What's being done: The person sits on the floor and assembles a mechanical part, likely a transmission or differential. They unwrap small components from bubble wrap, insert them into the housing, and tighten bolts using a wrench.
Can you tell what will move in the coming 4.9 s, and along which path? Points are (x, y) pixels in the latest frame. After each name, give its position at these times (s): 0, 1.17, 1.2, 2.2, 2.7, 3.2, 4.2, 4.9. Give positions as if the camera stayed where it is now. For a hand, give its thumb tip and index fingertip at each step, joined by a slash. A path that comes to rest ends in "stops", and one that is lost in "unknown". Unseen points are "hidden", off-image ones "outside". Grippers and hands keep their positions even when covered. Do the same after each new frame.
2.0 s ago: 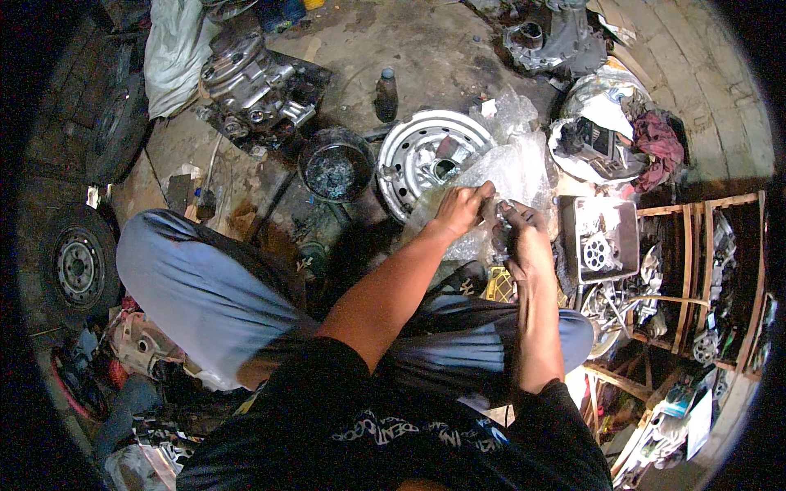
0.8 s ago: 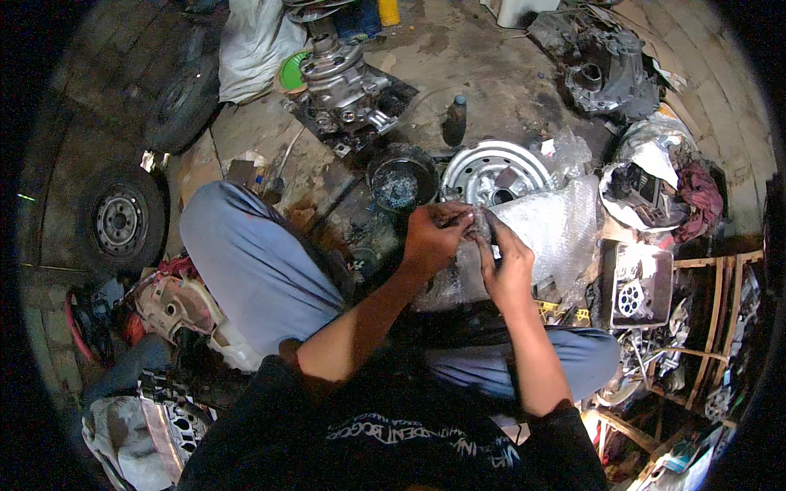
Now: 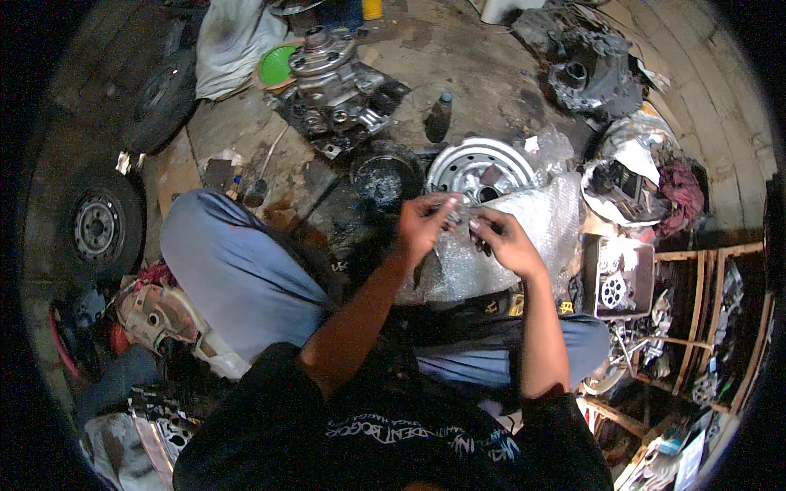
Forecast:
clear bubble wrap sheet: (506, 239) (560, 215) stops
small metal component: (462, 214) (457, 201) (457, 202) (466, 207) (470, 199) (472, 196) (463, 199) (478, 199)
left hand: (452, 202)/(458, 198) (451, 203)/(458, 199) (450, 205)/(459, 200) (463, 207)/(463, 200) (462, 200)/(463, 193) (465, 200)/(465, 195) (458, 202)/(455, 191) (470, 206)/(472, 198)
right hand: (471, 223)/(468, 212) (467, 212)/(471, 193) (465, 213)/(469, 195) (467, 211)/(468, 215) (477, 201)/(479, 195) (473, 208)/(476, 194) (470, 208)/(473, 199) (481, 198)/(482, 202)

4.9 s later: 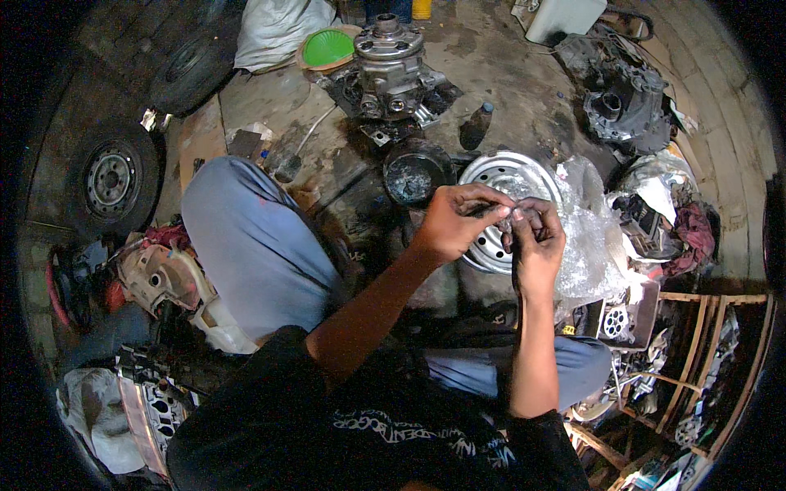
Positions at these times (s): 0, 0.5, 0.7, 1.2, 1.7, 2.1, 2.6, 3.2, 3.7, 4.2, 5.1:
small metal component: (513, 209) (465, 183) (425, 149) (412, 121) (405, 117) (408, 116) (418, 111) stops
left hand: (504, 215)/(507, 207) (457, 185)/(455, 177) (409, 152)/(405, 141) (428, 13)/(416, 3) (425, 32)/(417, 31) (419, 30)/(416, 31) stops
right hand: (516, 209)/(516, 213) (471, 195)/(473, 185) (433, 161)/(440, 159) (413, 127)/(418, 127) (401, 128)/(408, 115) (404, 125)/(414, 124) (418, 120)/(425, 120) (413, 119)/(423, 123) (419, 117)/(427, 122) (415, 118)/(424, 118) (419, 122)/(429, 111)

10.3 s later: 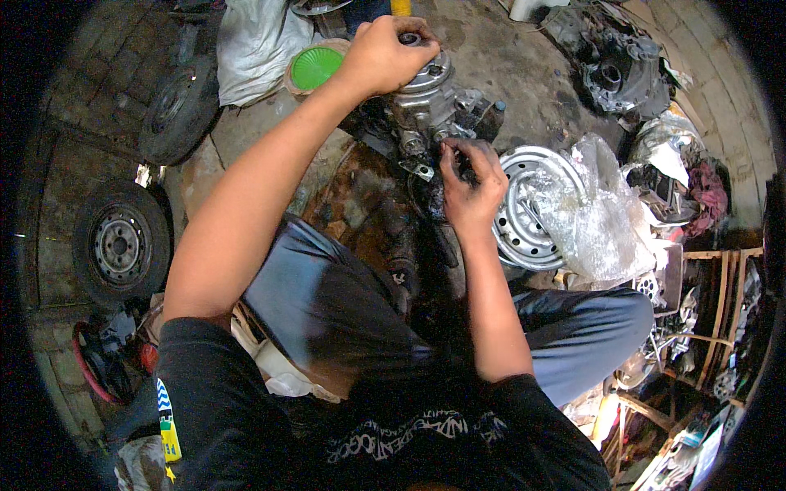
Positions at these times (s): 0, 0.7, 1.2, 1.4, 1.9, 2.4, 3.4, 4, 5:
plastic bottle of dark liquid: (490, 123) (490, 123) (490, 123) (490, 123) (490, 123) (490, 123) (490, 123) (491, 123) (587, 174)
left hand: (437, 46)/(426, 37) (434, 43)/(425, 37) (436, 43)/(427, 35) (436, 42)/(425, 35) (432, 46)/(423, 38) (425, 33)/(414, 24) (410, 11)/(405, 5) (455, 34)/(444, 30) (463, 37)/(433, 25)
right hand: (446, 153)/(453, 145) (448, 141)/(458, 134) (451, 148)/(462, 137) (446, 155)/(453, 137) (436, 168)/(444, 141) (485, 180)/(497, 152) (504, 152)/(514, 141) (470, 116)/(500, 105) (600, 140)/(610, 127)

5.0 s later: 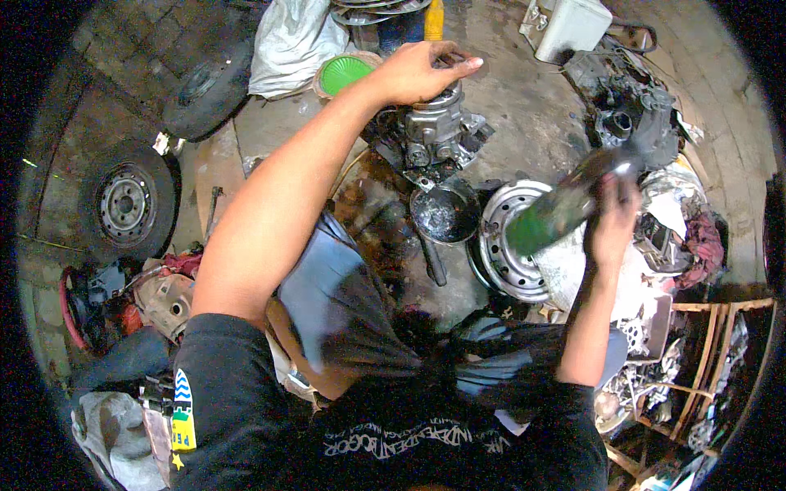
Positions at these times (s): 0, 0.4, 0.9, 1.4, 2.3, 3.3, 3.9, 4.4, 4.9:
plastic bottle of dark liquid: (571, 201) (474, 291) (471, 277) (471, 274) (488, 278) (521, 202) (507, 153) (500, 151) (499, 152)
left hand: (479, 67)/(456, 54) (485, 65)/(463, 55) (481, 64)/(464, 55) (481, 64)/(466, 56) (482, 62)/(456, 55) (481, 66)/(458, 57) (468, 69)/(446, 63) (462, 75)/(460, 65) (464, 69)/(444, 64)
right hand: (592, 176)/(606, 166) (450, 234)/(457, 234) (437, 196)/(444, 207) (433, 190)/(440, 203) (443, 191)/(446, 198) (524, 173)/(540, 173) (504, 149)/(516, 149) (497, 152)/(511, 142) (524, 236)/(529, 233)

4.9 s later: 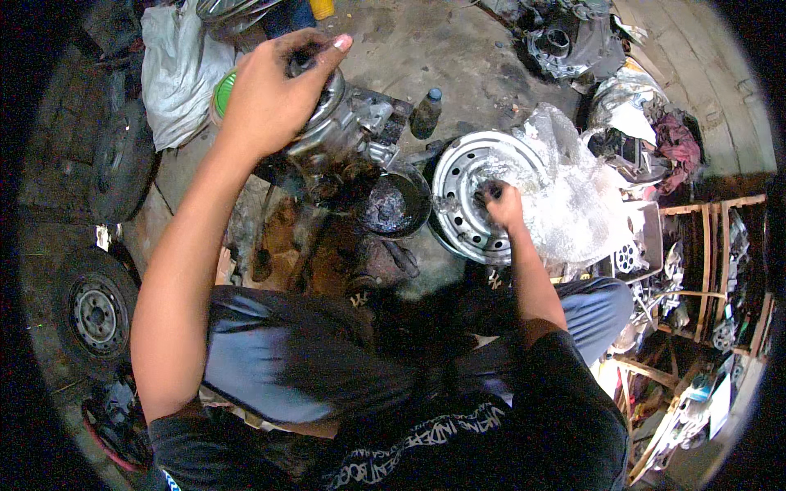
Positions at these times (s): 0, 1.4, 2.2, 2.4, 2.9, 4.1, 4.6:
thin metal pin: hidden (345, 171) (363, 176) (346, 162) (346, 161) (367, 162) (378, 165)
left hand: (343, 46)/(319, 47) (355, 28)/(327, 30) (355, 28)/(324, 48) (352, 23)/(319, 44) (350, 24)/(319, 50) (325, 39)/(305, 45) (325, 41)/(310, 45)
right hand: (486, 193)/(491, 187) (352, 189)/(360, 192) (364, 190)/(373, 191) (350, 180)/(361, 181) (349, 180)/(361, 186) (361, 178)/(371, 182) (370, 186)/(382, 182)

